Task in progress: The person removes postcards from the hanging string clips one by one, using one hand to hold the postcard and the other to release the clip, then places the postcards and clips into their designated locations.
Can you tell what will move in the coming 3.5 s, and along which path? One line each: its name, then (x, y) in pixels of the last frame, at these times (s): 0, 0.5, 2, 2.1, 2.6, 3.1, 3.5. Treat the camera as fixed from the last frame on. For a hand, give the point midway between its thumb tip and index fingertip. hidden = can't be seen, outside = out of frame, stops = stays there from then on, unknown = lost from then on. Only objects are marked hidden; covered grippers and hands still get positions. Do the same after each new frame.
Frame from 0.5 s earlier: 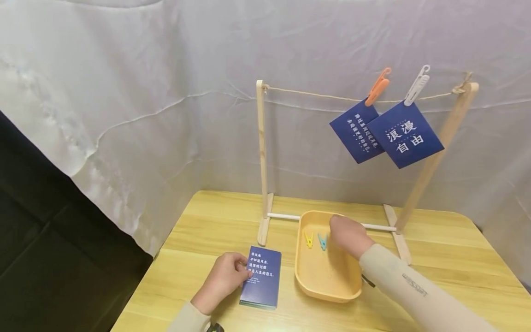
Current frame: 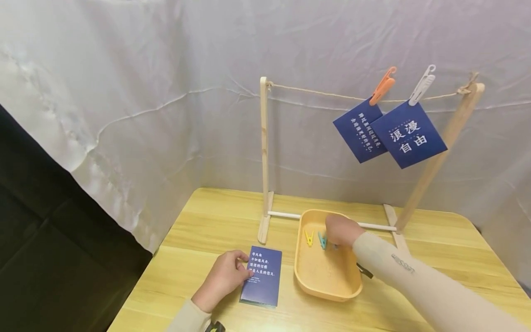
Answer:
left hand: (253, 267) (253, 266) (252, 261) (252, 261) (262, 240) (329, 171) (356, 144)
right hand: (333, 235) (332, 233) (334, 242) (336, 241) (350, 225) (367, 209) (376, 210)

